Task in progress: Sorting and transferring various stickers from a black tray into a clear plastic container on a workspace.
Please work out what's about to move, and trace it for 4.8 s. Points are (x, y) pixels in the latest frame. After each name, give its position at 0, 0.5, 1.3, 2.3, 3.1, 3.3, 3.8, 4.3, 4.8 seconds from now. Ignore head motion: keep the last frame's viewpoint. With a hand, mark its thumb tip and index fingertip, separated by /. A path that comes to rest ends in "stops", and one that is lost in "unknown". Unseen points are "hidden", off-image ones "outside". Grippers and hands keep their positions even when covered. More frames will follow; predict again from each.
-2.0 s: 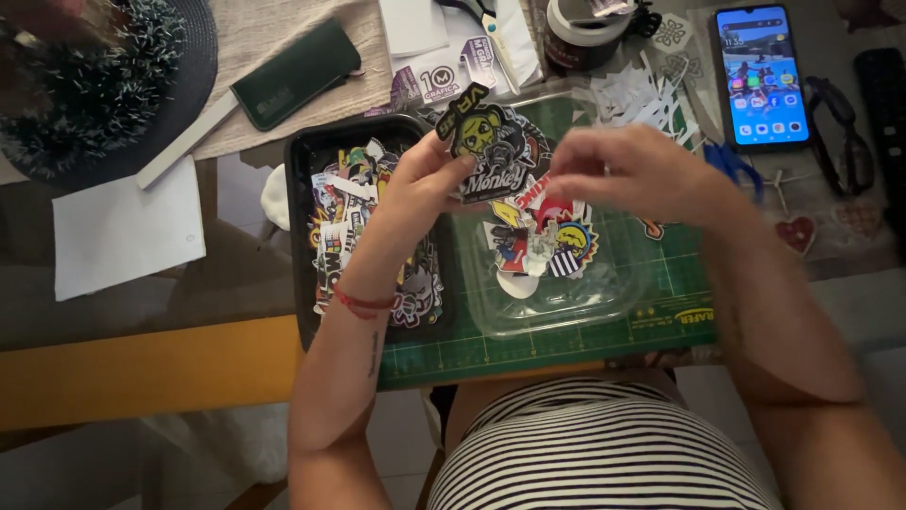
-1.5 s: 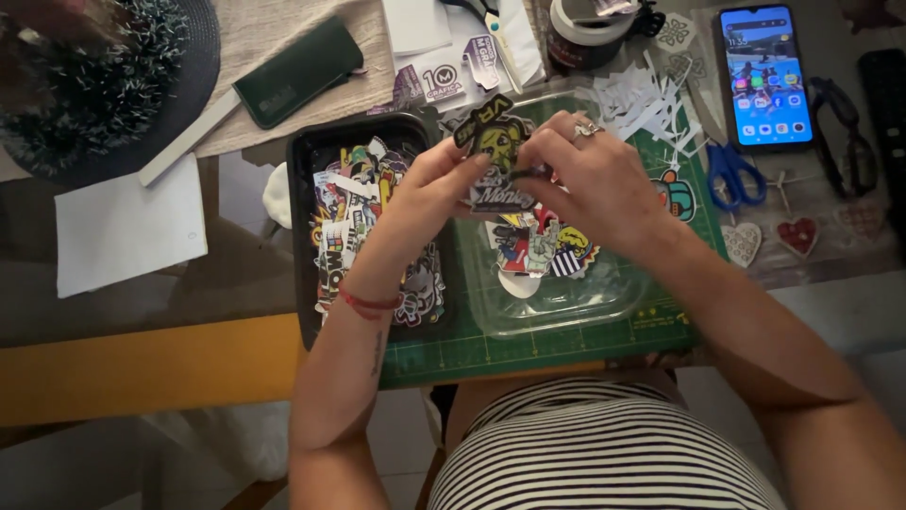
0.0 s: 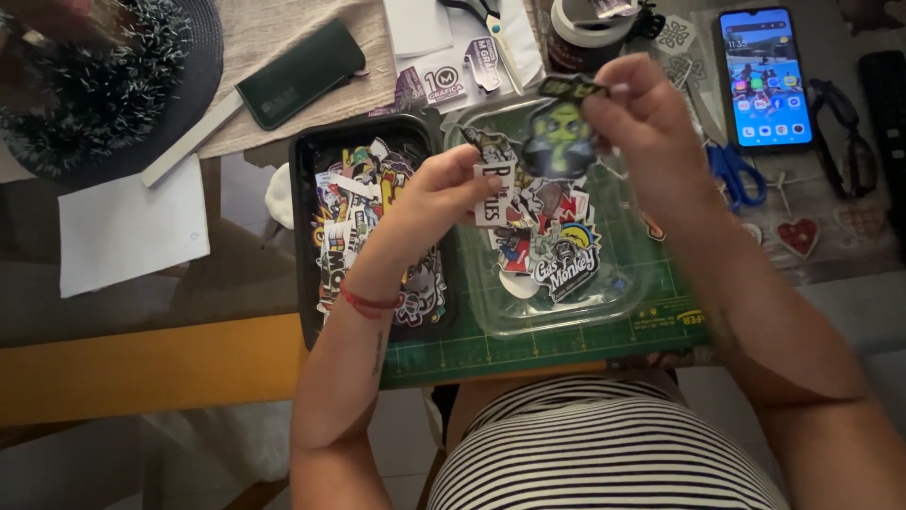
green and black VR46 sticker: (559, 132) (519, 273) stops
white Beatles sticker: (493, 195) (485, 187) (483, 186) (457, 168) (468, 180) (475, 191) (458, 174) (554, 224) (556, 239)
brown cartoon sticker: hidden (530, 161) (541, 151) (561, 273) stops
gray and white illustrated sticker: (490, 146) (488, 141) (488, 140) (487, 131) (511, 149) (514, 156) (532, 213) (512, 226) (512, 226)
left hand: (502, 182)/(466, 188) (481, 174)/(478, 171) (490, 172)/(505, 151) (465, 144)/(481, 123) (474, 153)/(495, 137) (490, 166)/(513, 157) (461, 144)/(485, 123) (473, 156)/(485, 106) (358, 204)/(355, 149)
right hand: (588, 100)/(593, 97) (574, 138)/(571, 135) (571, 144)/(567, 151) (542, 215)/(539, 198) (536, 201)/(547, 161) (530, 164)/(530, 153) (549, 179)/(531, 184) (559, 200)/(557, 217) (550, 199)/(550, 194)

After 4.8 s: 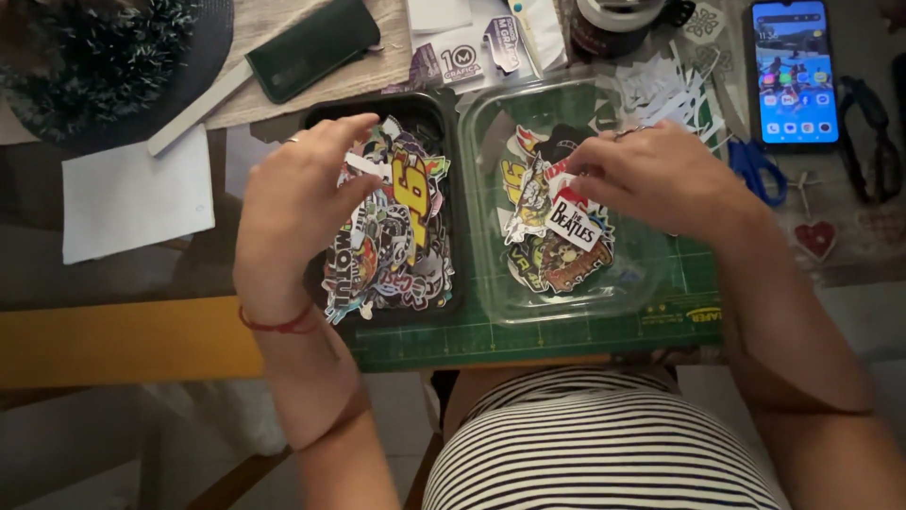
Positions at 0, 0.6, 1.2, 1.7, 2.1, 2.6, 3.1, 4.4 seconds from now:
narrow red lettering sticker: hidden hidden (391, 125) (527, 187) (548, 130) (561, 141) stops
left hand: (373, 180)/(373, 121) (363, 166)/(365, 170) (352, 132)/(348, 135) (519, 186)/(507, 194) (461, 174)/(466, 158) (391, 235)/(390, 184) (394, 240)/(401, 196) (343, 225)/(347, 169)
right hand: (571, 184)/(570, 179) (564, 185)/(561, 171) (564, 165)/(560, 148) (535, 192)/(523, 178) (590, 143)/(600, 147) (578, 146)/(583, 133) (576, 146)/(580, 132) (577, 146)/(577, 130)

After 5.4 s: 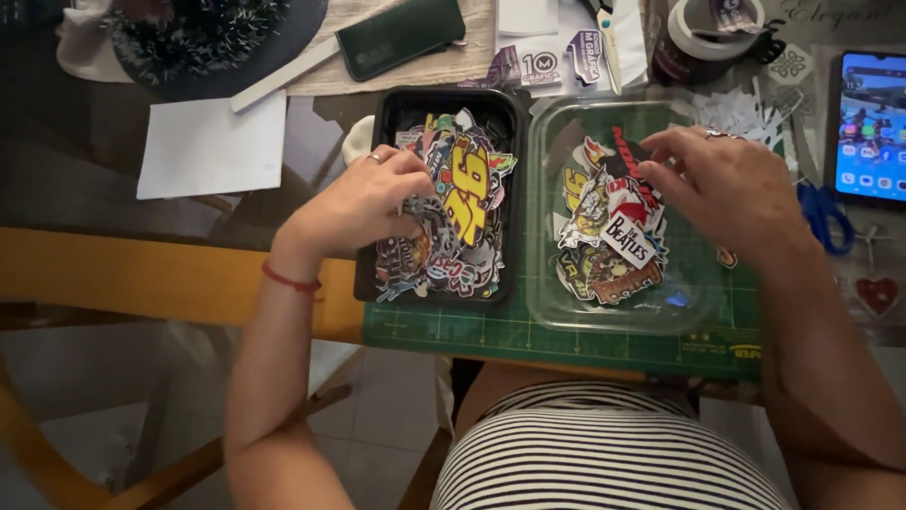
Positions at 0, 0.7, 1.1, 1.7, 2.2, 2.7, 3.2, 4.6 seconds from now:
bunch of assorted stickers: (422, 224) (453, 120) (559, 88) (634, 84) (615, 109) (611, 113) (611, 110) (597, 117)
orange and red cartoon sticker: hidden (460, 143) (573, 109) (649, 102) (640, 126) (626, 137) (627, 142) hidden
large black Gas Monkey sticker: hidden (446, 90) (543, 48) (617, 55) (595, 88) (599, 94) (605, 92) (586, 94)
left hand: (415, 234)/(420, 205) (451, 123)/(464, 90) (552, 96)/(553, 77) (630, 90)/(621, 73) (620, 119)/(618, 114) (624, 129)/(627, 122) (627, 111)/(624, 155) (607, 122)/(605, 128)
right hand: (644, 164)/(648, 147) (637, 171)/(640, 151) (647, 148)/(641, 123) (680, 119)/(674, 125) (650, 148)/(668, 151) (627, 164)/(648, 92) (623, 167)/(661, 129) (619, 168)/(633, 120)

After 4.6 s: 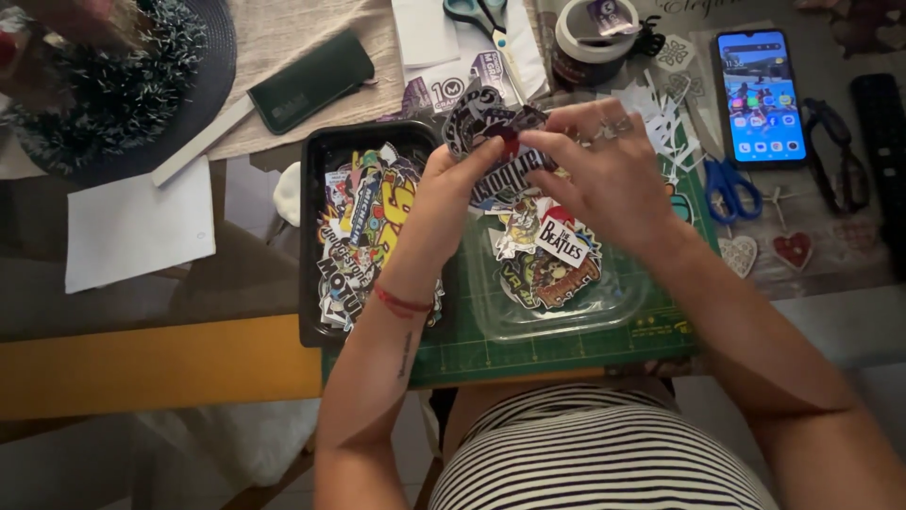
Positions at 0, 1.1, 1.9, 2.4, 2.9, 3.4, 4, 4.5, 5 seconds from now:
bunch of assorted stickers: (495, 139) (498, 135) (502, 144) (501, 143) (501, 149) (498, 145) (472, 122) (445, 106) (450, 109)
white gothic lettering sticker: (510, 177) (545, 205) stops
red and blue character sticker: hidden (533, 149) (534, 164) (533, 163) (521, 172) (533, 179) (568, 128) (552, 151) (533, 194)
Powerpuff girl sticker: hidden hidden hidden hidden hidden hidden (507, 119) (476, 98) (481, 101)
large black Gas Monkey sticker: (478, 120) (481, 119) (485, 120) (488, 119) (490, 126) (489, 125) (451, 107) (416, 101) (422, 102)
left hand: (502, 144)/(506, 147) (504, 142)/(518, 150) (484, 128)/(496, 145) (489, 121)/(500, 143) (486, 137)/(501, 135) (472, 203)/(493, 136) (484, 133)/(484, 123) (441, 129)/(442, 112) (451, 121)/(455, 136)
right hand: (529, 181)/(530, 136) (543, 166)/(551, 92) (533, 183)/(550, 129) (534, 181)/(548, 129) (533, 196)/(519, 135) (538, 171)/(550, 165) (565, 154)/(580, 136) (559, 169)/(560, 170) (538, 187)/(511, 148)

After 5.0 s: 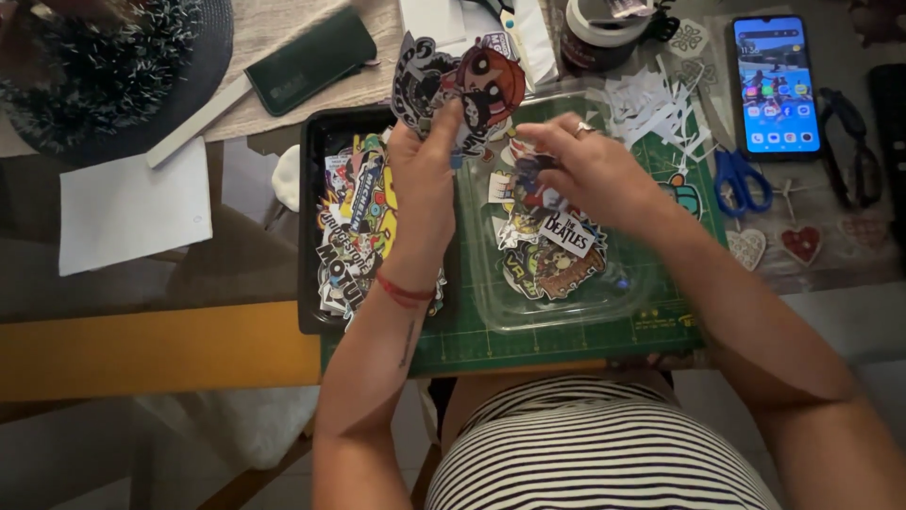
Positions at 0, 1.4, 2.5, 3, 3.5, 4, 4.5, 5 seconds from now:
bunch of assorted stickers: (456, 91) (494, 105) (481, 104) (508, 116) (511, 118) (511, 114) (445, 94) (455, 92)
Powerpuff girl sticker: (488, 82) (530, 100) (563, 160) hidden hidden hidden (564, 165) (564, 165)
striped cartoon figure sticker: hidden hidden hidden (541, 138) (542, 139) (543, 118) (546, 144) (527, 175)
large black Gas Monkey sticker: (426, 82) (472, 91) (467, 91) (499, 101) (502, 101) (503, 99) (428, 86) (438, 84)
left hand: (457, 103)/(461, 119) (502, 127)/(504, 133) (487, 113)/(488, 102) (522, 134)/(527, 122) (512, 145)/(519, 129) (520, 133)/(527, 121) (449, 106)/(448, 91) (452, 122)/(450, 103)
right hand: (544, 174)/(517, 133) (568, 116)/(576, 85) (586, 126)/(571, 94) (533, 165)/(537, 106) (536, 158)/(548, 120) (553, 137)/(564, 144) (574, 154)/(570, 167) (567, 177)/(535, 142)

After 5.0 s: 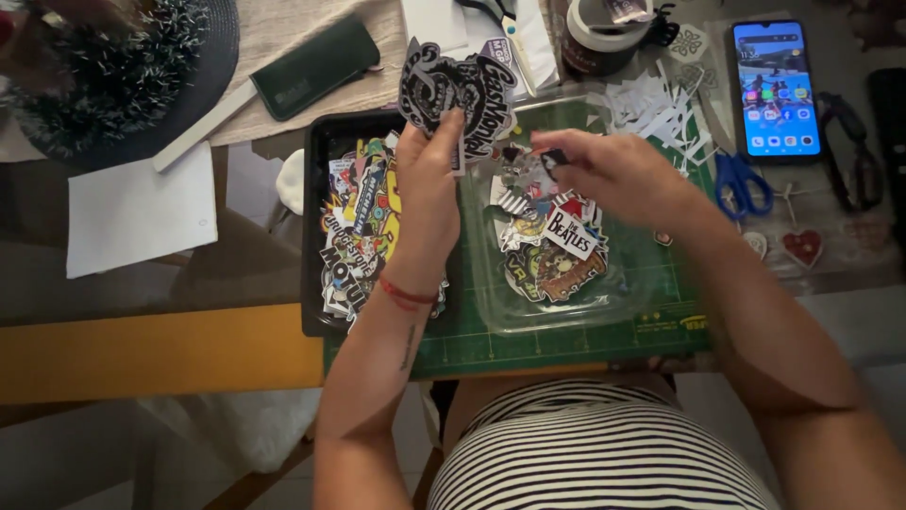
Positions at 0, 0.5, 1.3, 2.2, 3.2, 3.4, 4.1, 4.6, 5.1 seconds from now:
bunch of assorted stickers: (456, 99) (488, 113) (518, 129) (521, 128) (541, 158) (539, 166) (533, 145) (528, 143) (479, 114)
striped cartoon figure sticker: (527, 181) (522, 205) hidden hidden hidden hidden hidden hidden hidden
large black Gas Monkey sticker: (439, 92) (471, 99) (512, 116) (521, 128) (543, 158) (543, 161) (589, 127) (617, 104) (596, 119)
left hand: (452, 129)/(451, 110) (488, 120)/(491, 105) (524, 139)/(536, 149) (521, 134)/(531, 140) (545, 152)/(555, 158) (528, 154)/(543, 145) (546, 167)/(549, 166) (525, 153)/(536, 137) (478, 123)/(483, 109)
right hand: (566, 184)/(535, 148) (575, 138)/(578, 132) (533, 167)/(541, 156) (565, 131)/(570, 82) (550, 142)/(554, 91) (558, 143)/(559, 142) (619, 82)/(636, 74) (650, 69)/(675, 59) (635, 85)/(638, 82)

